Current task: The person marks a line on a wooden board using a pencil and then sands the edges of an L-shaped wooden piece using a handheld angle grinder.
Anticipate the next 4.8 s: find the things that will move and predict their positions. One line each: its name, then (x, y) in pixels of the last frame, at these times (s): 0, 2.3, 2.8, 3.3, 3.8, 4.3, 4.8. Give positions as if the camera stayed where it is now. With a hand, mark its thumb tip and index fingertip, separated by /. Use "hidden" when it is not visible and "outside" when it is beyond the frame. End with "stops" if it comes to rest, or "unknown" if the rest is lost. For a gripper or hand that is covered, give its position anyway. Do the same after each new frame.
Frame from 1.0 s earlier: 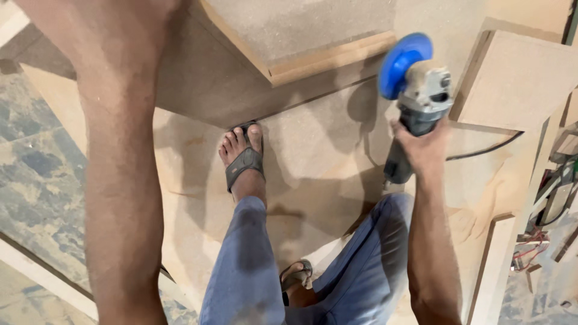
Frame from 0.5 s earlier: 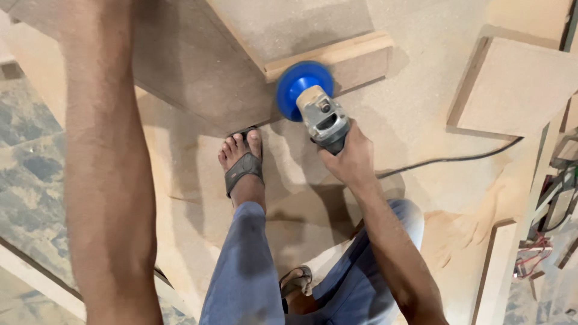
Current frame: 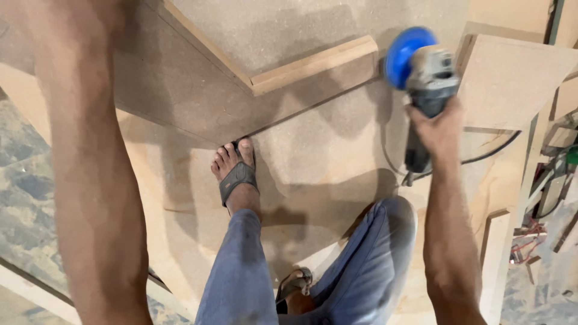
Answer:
angle grinder with blue sanding disc: (426, 90) (336, 102) (309, 104) (438, 93) (391, 102) (428, 113) (393, 114)
right hand: (409, 107)/(431, 92) (324, 127)/(350, 109) (310, 132)/(333, 110) (416, 106)/(436, 91) (383, 129)/(408, 100) (409, 126)/(418, 116) (383, 125)/(384, 117)

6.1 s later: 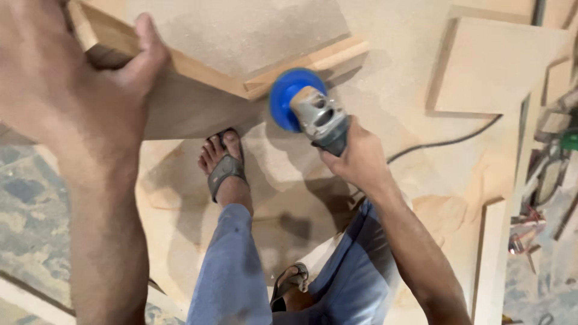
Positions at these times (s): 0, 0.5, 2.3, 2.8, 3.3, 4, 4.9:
angle grinder with blue sanding disc: (320, 121) (393, 95) (419, 109) (416, 108) (414, 105) (405, 110) (409, 107)
L-shaped wooden piece: (212, 104) (215, 107) hidden (231, 74) (226, 80) (206, 79) (186, 53)
left hand: (129, 54)/(76, 17) (118, 33)/(87, 26) unknown
right hand: (327, 147)/(350, 119) (375, 120)/(402, 94) (400, 117)/(413, 111) (396, 118)/(416, 112) (397, 114)/(419, 111) (291, 150)/(291, 136) (390, 115)/(432, 108)

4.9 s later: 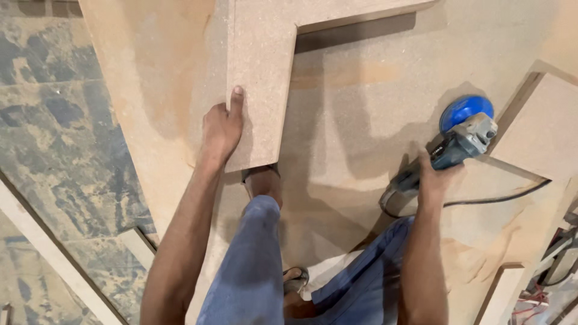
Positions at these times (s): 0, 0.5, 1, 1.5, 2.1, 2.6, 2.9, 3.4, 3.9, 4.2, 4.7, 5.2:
angle grinder with blue sanding disc: (453, 147) (449, 144) (444, 148) (444, 148) (452, 142) (412, 146) (377, 129) (342, 93) (327, 91) (326, 90) (354, 99) (456, 95)
L-shaped wooden piece: (269, 32) (255, 39) (251, 49) (275, 73) (282, 68) (283, 73) (283, 67) (284, 69) (282, 72) (283, 72) (283, 72) (279, 76)
left hand: (239, 90)/(233, 114) (235, 93)/(211, 72) (213, 92)/(219, 98) (261, 49)/(265, 27) (266, 50)/(264, 28) (267, 49)/(271, 26) stops
right hand: (427, 150)/(468, 156) (430, 142)/(478, 145) (264, 106)/(243, 78) (289, 137)/(265, 112) (438, 134)/(457, 130) (405, 153)/(408, 132) (377, 133)/(380, 120) (347, 122)/(375, 98) (337, 123)/(365, 102) (337, 122)/(364, 101) (357, 124)/(386, 105) (440, 114)/(464, 96)

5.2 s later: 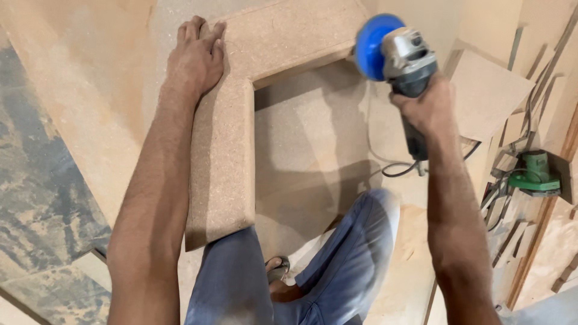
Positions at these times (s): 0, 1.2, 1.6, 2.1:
angle grinder with blue sanding disc: (406, 74) (297, 87) (295, 88) (373, 83)
right hand: (393, 94)/(411, 75) (303, 119)/(324, 95) (301, 118)/(323, 96) (362, 105)/(383, 82)

